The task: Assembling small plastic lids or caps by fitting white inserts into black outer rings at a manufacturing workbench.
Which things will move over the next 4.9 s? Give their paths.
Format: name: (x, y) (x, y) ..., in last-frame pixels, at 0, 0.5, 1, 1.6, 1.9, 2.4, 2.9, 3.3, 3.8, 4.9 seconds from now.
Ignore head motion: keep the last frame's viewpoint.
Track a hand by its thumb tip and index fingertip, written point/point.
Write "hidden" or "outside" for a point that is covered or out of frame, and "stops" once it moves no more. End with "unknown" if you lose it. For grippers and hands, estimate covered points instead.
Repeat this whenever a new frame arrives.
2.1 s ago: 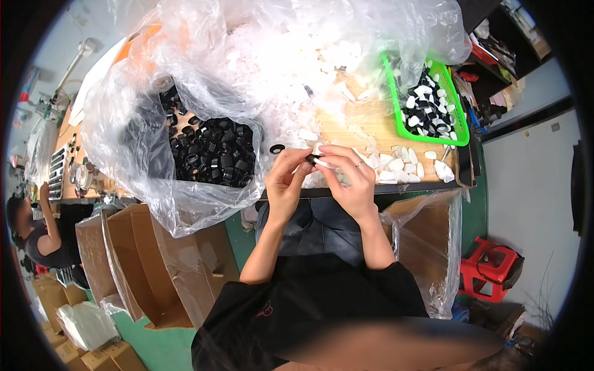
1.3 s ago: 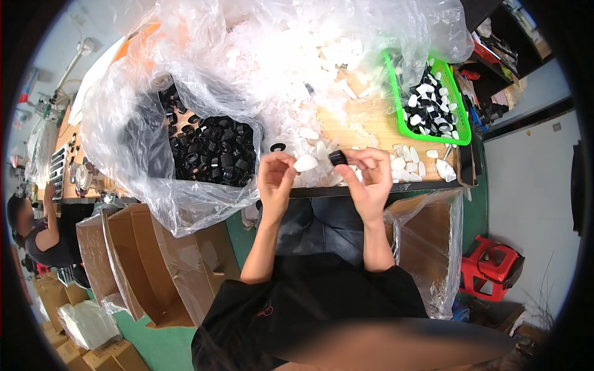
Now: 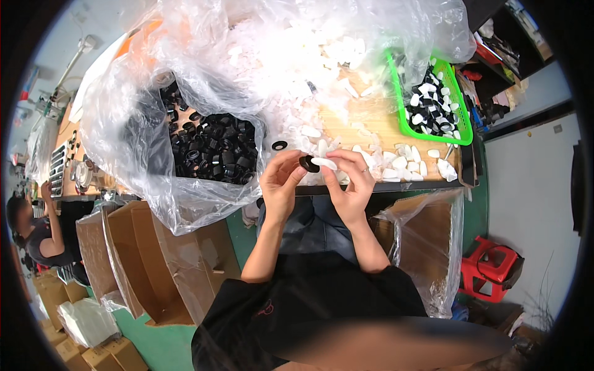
black oval plastic ring: (308, 163) (311, 163) (311, 162) (314, 172) (319, 173) (320, 171) (330, 159) (327, 158) (301, 161) (322, 168)
white tapered insert: (323, 163) (319, 165) (316, 164) (318, 171) (307, 174) (306, 173) (317, 164) (315, 165) (301, 162) hidden
left hand: (306, 171)/(301, 157) (304, 170)/(301, 156) (304, 165)/(298, 152) (307, 175)/(304, 175) (302, 176)/(300, 177) (312, 177)/(309, 170) (311, 167)/(313, 166) (319, 170)/(318, 165) (301, 169)/(297, 156) (322, 176)/(319, 159)
right hand: (323, 168)/(329, 160) (319, 170)/(324, 165) (314, 172)/(323, 161) (317, 180)/(328, 167) (319, 184)/(324, 176) (322, 180)/(324, 171) (333, 165)/(331, 158) (332, 164)/(331, 158) (349, 141)/(344, 134) (333, 175)/(330, 169)

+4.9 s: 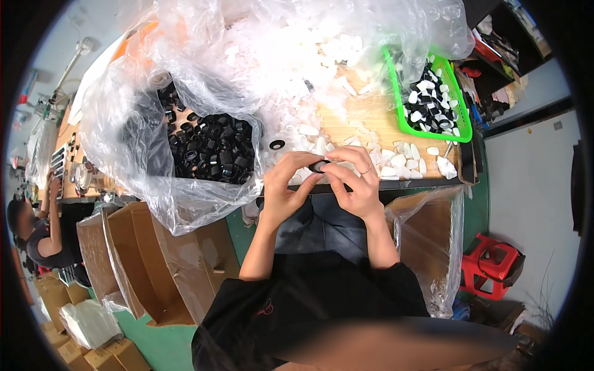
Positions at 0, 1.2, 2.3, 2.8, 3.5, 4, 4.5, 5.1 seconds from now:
black oval plastic ring: hidden hidden (229, 142) (287, 151) (306, 152) (308, 156) (312, 162) (320, 159)
white tapered insert: hidden hidden hidden hidden (313, 151) (316, 156) (314, 161) (308, 165)
left hand: (319, 176)/(316, 159) (313, 167)/(313, 156) (234, 148)/(228, 138) (289, 161)/(284, 142) (303, 161)/(299, 143) (302, 159)/(302, 145) (306, 165)/(305, 158) (303, 168)/(301, 169)
right hand: (330, 174)/(327, 168) (321, 169)/(320, 158) (389, 132)/(387, 126) (328, 133)/(323, 129) (319, 156)/(327, 151) (310, 168)/(321, 154) (317, 169)/(321, 162) (321, 168)/(323, 159)

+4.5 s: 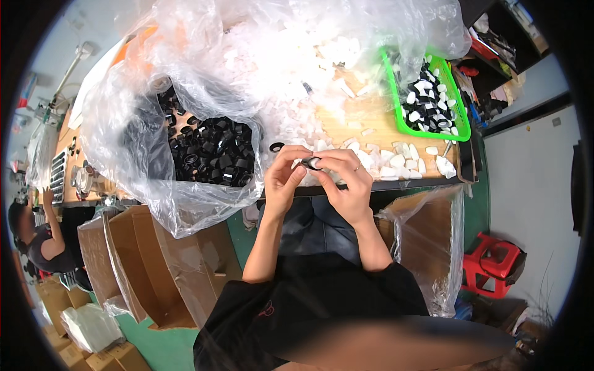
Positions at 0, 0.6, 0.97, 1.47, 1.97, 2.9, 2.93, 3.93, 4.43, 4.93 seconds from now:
black oval plastic ring: (312, 163) (319, 160) (327, 154) (314, 164) (309, 160) (300, 156) (301, 156) (317, 165) (307, 162) (321, 167)
white tapered insert: (314, 162) (308, 167) (313, 161) (305, 169) (309, 161) (300, 157) (302, 157) (305, 161) (307, 163) hidden
left hand: (306, 166)/(305, 159) (303, 169)/(301, 171) (293, 155)/(313, 160) (315, 170)/(316, 160) (311, 169)/(307, 152) (303, 166)/(298, 149) (305, 166)/(299, 150) (319, 174)/(316, 155) (310, 171)/(305, 155) (321, 174)/(322, 157)
right hand: (316, 170)/(320, 164) (321, 169)/(323, 160) (327, 162)/(325, 157) (324, 167)/(321, 162) (319, 129)/(321, 124) (332, 143)/(330, 137) (334, 144)/(332, 137) (329, 172)/(325, 165) (372, 135)/(369, 129) (322, 168)/(324, 150)

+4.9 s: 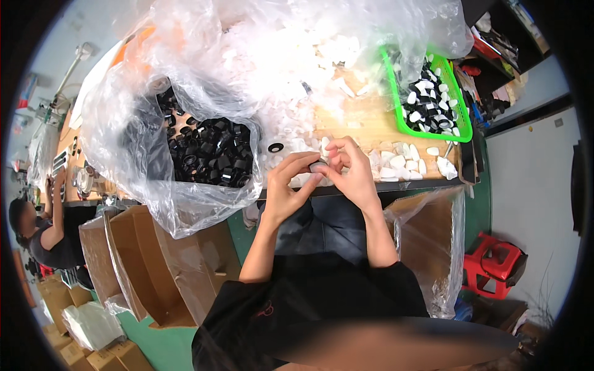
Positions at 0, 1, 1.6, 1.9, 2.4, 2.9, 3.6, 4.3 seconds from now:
black oval plastic ring: hidden (240, 131) (266, 145) (296, 152) (298, 154) (311, 158) (315, 162) (317, 163)
white tapered insert: hidden hidden hidden hidden (336, 148) (319, 159) (312, 162) (308, 164)
left hand: (318, 174)/(320, 157) (246, 139)/(242, 133) (267, 150)/(261, 131) (293, 159)/(293, 142) (296, 159)/(298, 143) (307, 164)/(308, 149) (300, 159)/(298, 148) (308, 166)/(310, 161)
right hand: (319, 168)/(322, 150) (429, 114)/(438, 104) (356, 135)/(354, 134) (332, 138)/(334, 135) (335, 151)/(336, 144) (325, 162)/(329, 156) (315, 170)/(326, 160) (319, 172)/(327, 164)

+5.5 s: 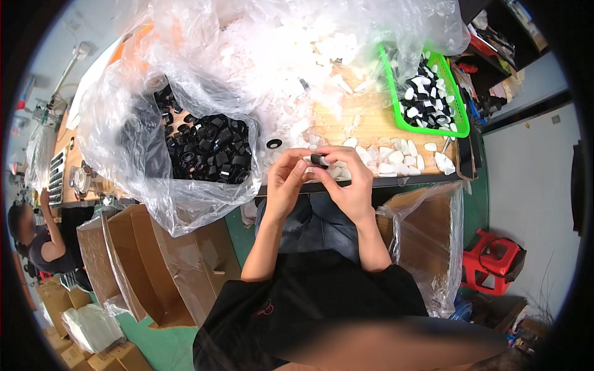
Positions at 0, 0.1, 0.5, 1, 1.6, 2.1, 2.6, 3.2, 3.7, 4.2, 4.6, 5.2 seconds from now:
black oval plastic ring: (319, 160) (318, 162) (316, 159) (327, 161) (330, 158) (332, 157) (327, 161) (327, 161) (305, 160) (303, 159) (307, 160) (293, 157)
white tapered insert: (308, 160) (307, 161) (311, 163) (315, 166) (316, 164) (312, 164) (311, 164) (314, 165) (306, 161) (303, 160) (299, 159) (293, 158)
left hand: (305, 163)/(308, 155) (304, 164)/(309, 156) (307, 164)/(309, 159) (317, 168)/(315, 166) (309, 163)/(312, 165) (318, 167)/(316, 168) (317, 167)/(315, 167) (317, 169)/(316, 165) (309, 168)/(304, 152) (305, 168)/(299, 154) (309, 168)/(304, 152) (295, 165)/(288, 152)
right hand: (319, 168)/(329, 162) (318, 169)/(327, 163) (318, 172)/(323, 159) (329, 168)/(330, 160) (330, 165)/(328, 158) (332, 163)/(331, 157) (330, 166)/(326, 160) (332, 165)/(327, 163) (319, 141)/(317, 139) (328, 140)/(331, 132) (320, 166)/(318, 160) (326, 120)/(320, 117)

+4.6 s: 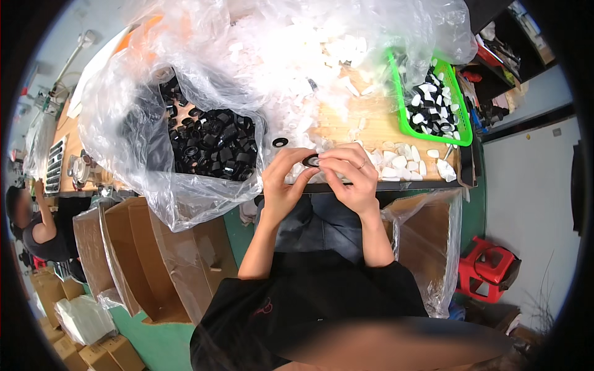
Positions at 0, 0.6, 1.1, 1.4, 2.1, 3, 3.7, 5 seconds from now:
black oval plastic ring: (313, 160) (298, 157) (295, 155) (311, 157) (321, 157) (359, 139) hidden hidden
white tapered insert: (305, 159) (298, 158) (295, 155) (311, 158) hidden (366, 131) hidden hidden
black oval plastic ring: hidden hidden hidden hidden hidden hidden (222, 161) (319, 153)
left hand: (315, 168)/(311, 153) (300, 165)/(294, 151) (298, 163)/(292, 148) (312, 167)/(309, 151) (314, 165)/(316, 152) (284, 158)/(285, 149) (227, 159)/(219, 153) (312, 157)/(316, 145)
right hand: (326, 167)/(324, 162) (332, 121)/(326, 118) (332, 152)/(325, 141) (329, 160)/(328, 150) (327, 162)/(326, 148) (364, 148)/(368, 141) (416, 155)/(416, 152) (344, 162)/(348, 158)

